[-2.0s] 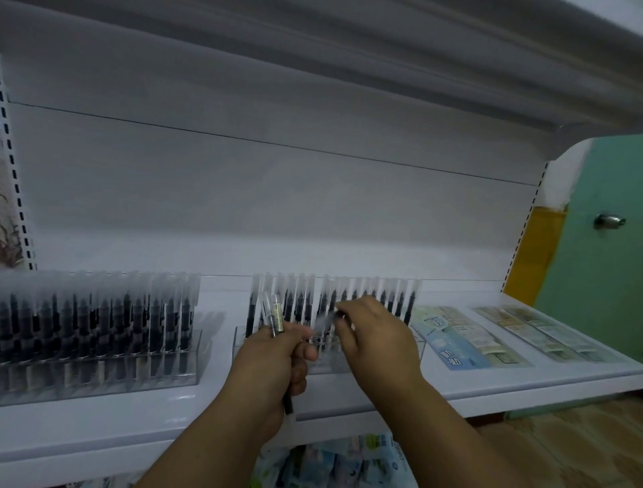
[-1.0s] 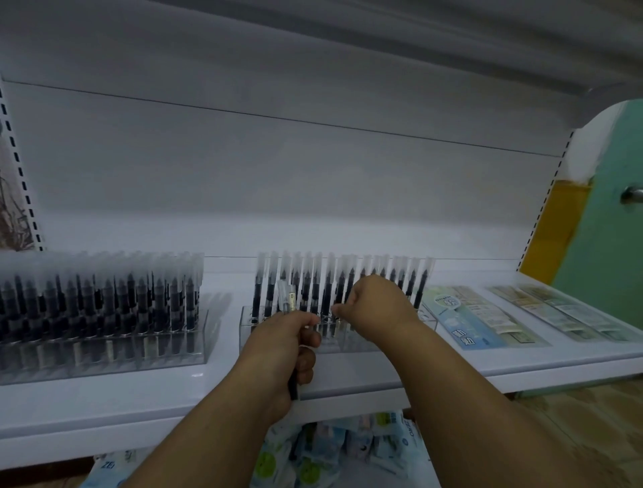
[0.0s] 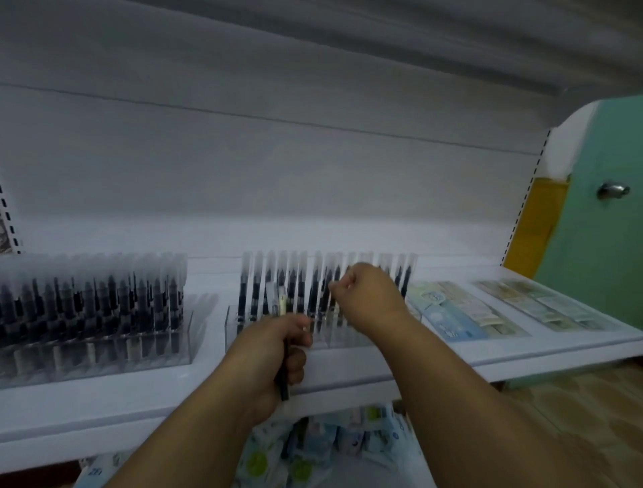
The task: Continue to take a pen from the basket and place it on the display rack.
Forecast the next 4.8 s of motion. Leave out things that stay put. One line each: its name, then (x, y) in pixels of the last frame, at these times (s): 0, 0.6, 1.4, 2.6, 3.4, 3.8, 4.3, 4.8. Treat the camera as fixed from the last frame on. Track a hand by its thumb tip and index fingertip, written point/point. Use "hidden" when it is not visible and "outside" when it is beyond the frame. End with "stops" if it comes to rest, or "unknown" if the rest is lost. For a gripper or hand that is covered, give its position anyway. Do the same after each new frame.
left hand: (297, 331)/(308, 325) (308, 315)/(323, 327) (288, 292)/(305, 317) (337, 318)/(337, 332) (315, 311)/(325, 312) (300, 348)/(303, 322) (113, 403)/(125, 370) outside
right hand: (332, 279)/(345, 299) (365, 250)/(356, 270) (342, 264)/(349, 283) (363, 251)/(358, 267) (351, 264)/(351, 277) (353, 282)/(355, 293) (128, 331)/(136, 330) outside

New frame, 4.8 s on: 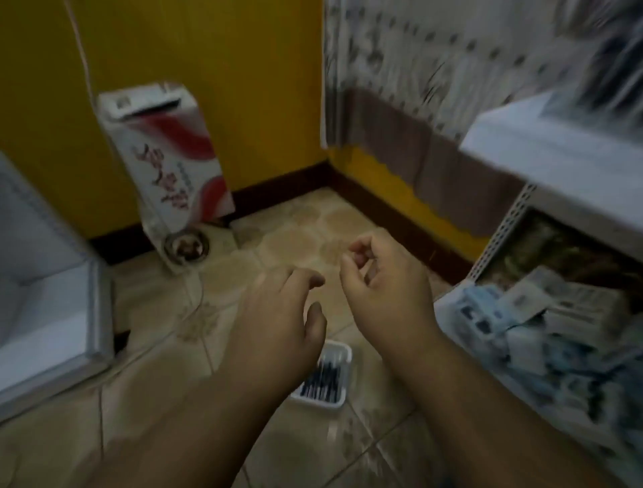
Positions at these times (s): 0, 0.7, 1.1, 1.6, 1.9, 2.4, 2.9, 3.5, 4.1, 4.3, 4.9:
large bunch of black pens: hidden hidden hidden (277, 354) (275, 350) (290, 319) outside hidden hidden hidden hidden
black pen with clear cap: hidden hidden hidden hidden hidden (333, 285) outside hidden hidden hidden hidden
left hand: (319, 300)/(325, 276) (306, 359)/(290, 352) (320, 373)/(301, 364) (285, 352)/(283, 348) (283, 346)/(281, 343) (303, 311)/(302, 314) outside unknown
right hand: (341, 256)/(346, 254) (316, 351)/(315, 349) (324, 349)/(324, 348) (302, 361)/(305, 364) (303, 361)/(306, 363) (329, 284)/(336, 288) outside unknown

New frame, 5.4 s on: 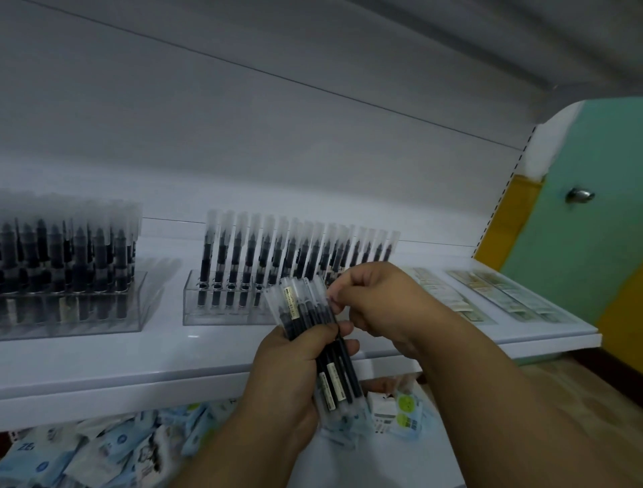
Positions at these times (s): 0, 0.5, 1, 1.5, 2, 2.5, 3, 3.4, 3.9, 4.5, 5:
large bunch of black pens: (318, 347) (304, 336) (300, 327) (308, 329) (330, 330) (318, 331) (324, 332) (337, 328) (329, 328) (330, 331) (337, 330)
black pen with clear cap: (338, 337) (354, 283) (361, 244) (346, 272) hidden hidden hidden hidden hidden hidden hidden
black pen with clear cap: hidden hidden hidden hidden (360, 302) (368, 258) (360, 268) hidden hidden hidden hidden
black pen with clear cap: hidden hidden hidden hidden hidden hidden hidden (353, 307) (397, 251) (382, 247) (371, 269)
left hand: (337, 327)/(339, 317) (326, 318)/(329, 313) (319, 308)/(320, 300) (327, 309)/(326, 301) (350, 309)/(362, 308) (340, 308)/(344, 310) (344, 310)/(344, 310) (360, 296)/(361, 302) (352, 303)/(352, 305) (348, 306)/(346, 307) (360, 305)/(360, 304)
right hand: (334, 293)/(331, 305) (364, 250)/(362, 262) (366, 227)/(369, 224) (344, 259)/(360, 269) (374, 254)/(371, 254) (377, 229)/(380, 234) (358, 247)/(372, 254) (346, 261)/(344, 257) (410, 216)/(419, 202) (395, 213)/(401, 203) (379, 240)/(381, 225)

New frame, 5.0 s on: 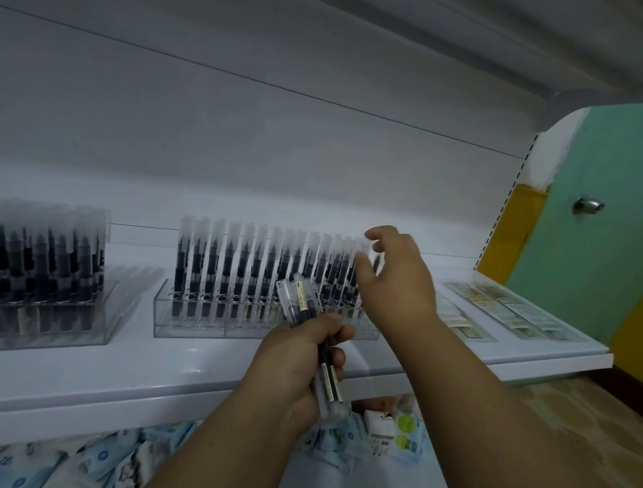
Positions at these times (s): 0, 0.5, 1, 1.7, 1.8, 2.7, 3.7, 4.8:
large bunch of black pens: (315, 347) (323, 347) (319, 348) (319, 354) (320, 354) (323, 353) (307, 353) (105, 374)
black pen with clear cap: hidden (369, 283) (375, 261) (374, 273) (368, 285) hidden hidden hidden
black pen with clear cap: hidden hidden hidden hidden hidden hidden (316, 345) (179, 290)
left hand: (340, 321)/(341, 319) (346, 321)/(357, 324) (345, 321)/(350, 321) (346, 326)/(352, 326) (346, 326)/(351, 324) (353, 325)/(360, 329) (340, 332)/(349, 328) (135, 320)/(164, 314)
right hand: (363, 250)/(365, 234) (396, 235)/(399, 231) (397, 216)/(400, 216) (388, 232)/(391, 234) (375, 246)/(377, 248) (421, 222)/(430, 221) (317, 276)/(309, 280) (201, 282)/(196, 267)

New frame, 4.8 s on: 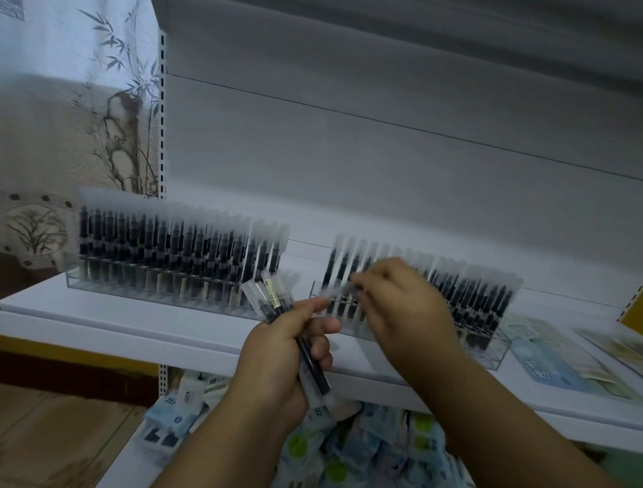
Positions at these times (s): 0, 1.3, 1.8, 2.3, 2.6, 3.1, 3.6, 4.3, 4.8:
large bunch of black pens: (293, 340) (293, 343) (287, 343) (284, 344) (290, 346) (294, 348) (310, 337) (306, 350) (331, 355)
black pen with clear cap: hidden (310, 334) (349, 257) (340, 268) (346, 274) (343, 283) hidden hidden hidden
black pen with clear cap: hidden hidden hidden hidden hidden hidden (338, 312) (351, 278) hidden
left hand: (315, 306)/(330, 305) (311, 306)/(324, 316) (299, 310)/(316, 312) (299, 313)/(315, 314) (307, 313)/(321, 313) (310, 311)/(327, 311) (330, 303)/(351, 315) (331, 321)/(335, 325) (358, 325)/(376, 342)
right hand: (361, 285)/(356, 273) (306, 277)/(310, 275) (369, 219)/(369, 216) (347, 228)/(348, 233) (357, 233)/(359, 236) (345, 238)/(345, 239) (351, 253)/(349, 253) (360, 242)/(359, 243) (341, 296)/(334, 283)

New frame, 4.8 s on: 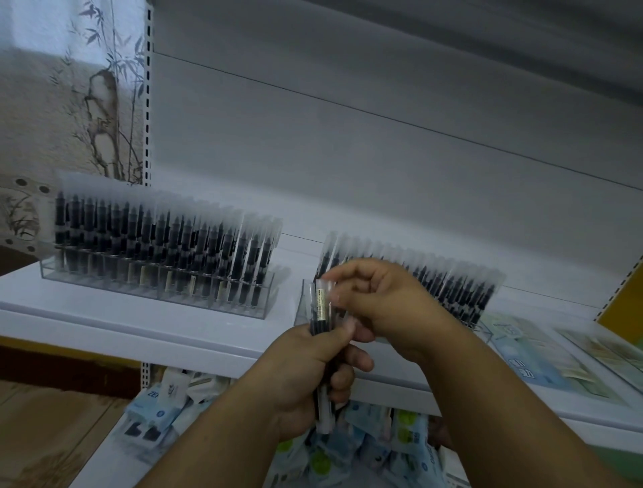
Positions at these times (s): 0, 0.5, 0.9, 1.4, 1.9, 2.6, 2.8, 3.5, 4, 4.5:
large bunch of black pens: (323, 355) (310, 346) (306, 349) (313, 354) (318, 351) (292, 323) (296, 325) (295, 327) hidden hidden
black pen with clear cap: hidden (382, 257) (360, 271) (356, 280) hidden hidden hidden hidden hidden hidden
black pen with clear cap: hidden hidden hidden hidden hidden (383, 258) (385, 257) (372, 281) hidden hidden
black pen with clear cap: hidden hidden hidden hidden hidden hidden hidden hidden (368, 297) (403, 269)
left hand: (352, 324)/(369, 342) (333, 315)/(352, 322) (329, 320)/(348, 326) (342, 328)/(355, 328) (354, 327)/(354, 338) (321, 280)/(338, 297) (325, 288)/(339, 307) (326, 304)/(336, 316) (377, 324)/(373, 323) (355, 354)/(358, 315)
right hand: (334, 294)/(328, 281) (398, 227)/(399, 219) (371, 238)/(368, 232) (370, 241)/(363, 234) (326, 271)/(323, 263) (379, 264)/(383, 231) (380, 257)/(413, 193) (369, 263)/(376, 232) (374, 260)/(386, 250) (415, 232)/(423, 229)

